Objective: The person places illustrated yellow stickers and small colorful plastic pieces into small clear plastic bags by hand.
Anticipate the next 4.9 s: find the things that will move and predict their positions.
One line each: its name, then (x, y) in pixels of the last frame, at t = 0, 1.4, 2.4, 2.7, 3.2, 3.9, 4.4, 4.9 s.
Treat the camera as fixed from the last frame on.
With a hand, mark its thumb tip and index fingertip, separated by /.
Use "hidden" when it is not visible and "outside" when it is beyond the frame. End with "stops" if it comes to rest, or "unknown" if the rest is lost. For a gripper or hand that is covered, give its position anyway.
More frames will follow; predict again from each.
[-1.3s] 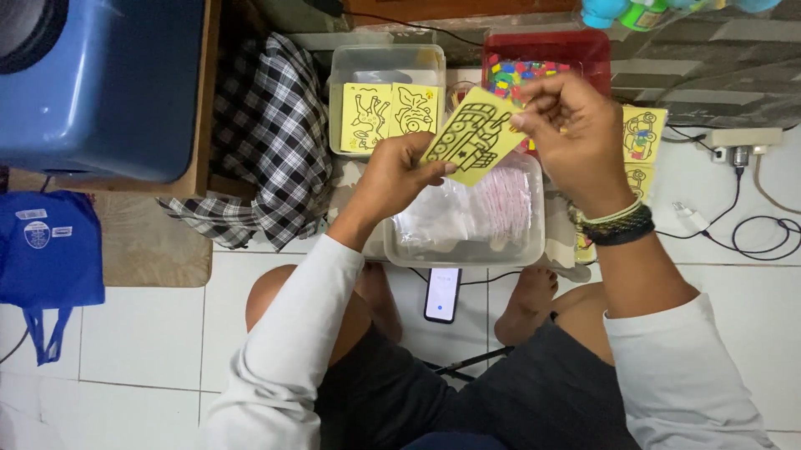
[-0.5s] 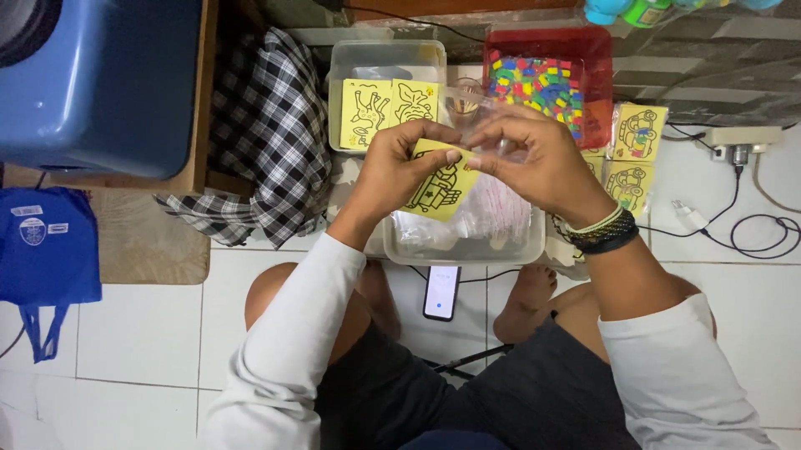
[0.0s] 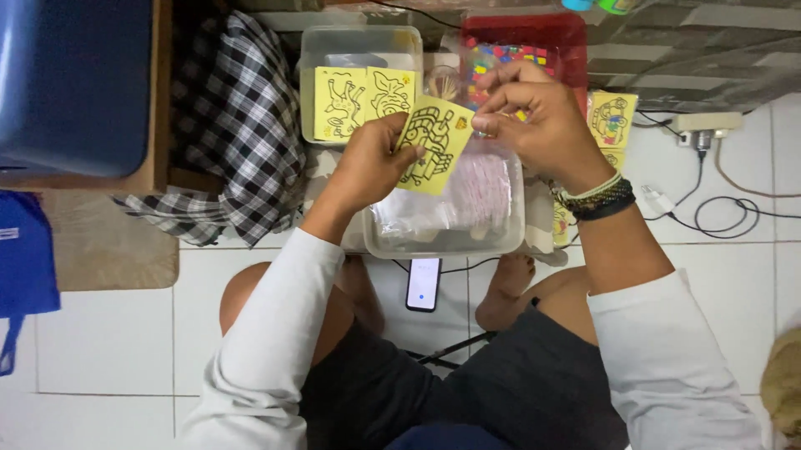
yellow tank sticker in clear plastic bag: (433, 145) (395, 115) (444, 145) (452, 156) (452, 152) (373, 80) (357, 65) (343, 63)
small bunch of colorful plastic pieces: hidden (543, 76) (494, 98) (483, 131) (466, 140) (400, 91) (379, 84) (363, 84)
left hand: (416, 155)/(418, 149) (379, 129)/(375, 121) (417, 155)/(419, 141) (432, 167)/(436, 156) (436, 163)/(441, 148) (363, 92)/(362, 73) (342, 86)/(339, 66) (329, 85)/(325, 62)
right hand: (480, 125)/(484, 124) (553, 69)/(555, 56) (504, 109)/(497, 85) (502, 116)/(484, 102) (482, 112)/(481, 115) (494, 69)/(491, 58) (430, 79)/(450, 45) (445, 72)/(438, 63)

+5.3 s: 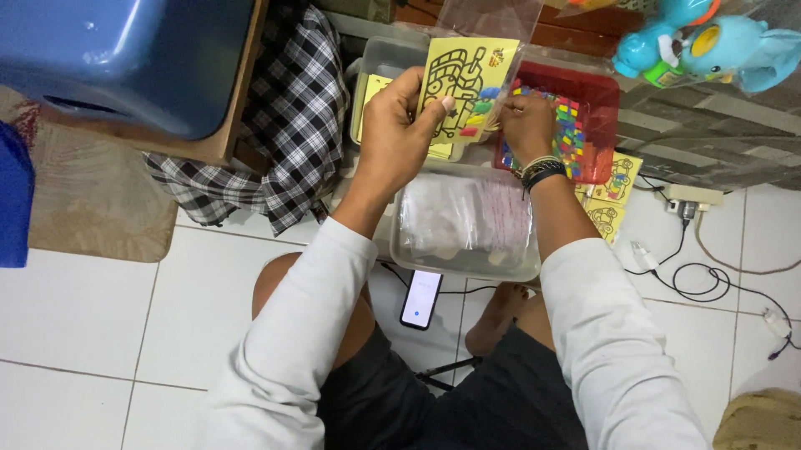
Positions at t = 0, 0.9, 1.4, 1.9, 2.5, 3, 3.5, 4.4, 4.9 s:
yellow tank sticker in clear plastic bag: (464, 89) (523, 144) (537, 180) (532, 173) (524, 181) (517, 178) (517, 179) (526, 179) (520, 172)
small bunch of colorful plastic pieces: (479, 112) (546, 150) (544, 201) (536, 194) (538, 194) (530, 191) (535, 192) (541, 197) (537, 186)
wooden toothpick: (497, 121) (652, 121) hidden hidden hidden hidden hidden hidden hidden
left hand: (445, 103)/(448, 85) (496, 155)/(502, 135) (515, 189)/(523, 174) (510, 179)/(514, 171) (526, 173)/(534, 151) (528, 157)/(536, 148) (526, 146)/(536, 141) (533, 163)/(548, 142) (521, 157)/(535, 134)
right hand: (504, 111)/(502, 105) (676, 125)/(711, 125) (572, 154)/(582, 142) (637, 135)/(637, 110) (561, 167)/(568, 165) (553, 157)/(555, 150) (548, 152)/(551, 145) (583, 131)/(565, 138) (551, 159)/(563, 128)

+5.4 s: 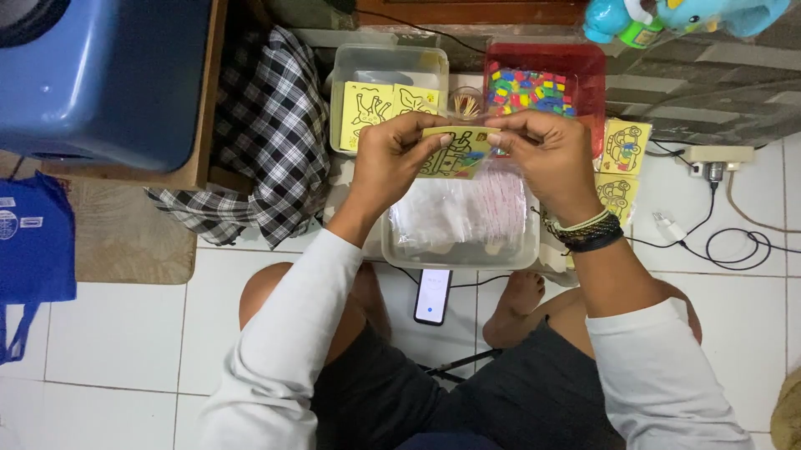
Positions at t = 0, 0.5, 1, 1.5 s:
yellow tank sticker in clear plastic bag: (456, 151) (460, 157) (461, 158) (505, 158)
small bunch of colorful plastic pieces: (469, 160) (477, 170) (482, 174) (532, 175)
left hand: (448, 141)/(449, 124) (443, 131)/(441, 129) (443, 126)/(437, 129) (467, 135)/(459, 140)
right hand: (486, 139)/(488, 122) (487, 136)/(494, 131) (491, 137)/(501, 118) (546, 138)/(550, 132)

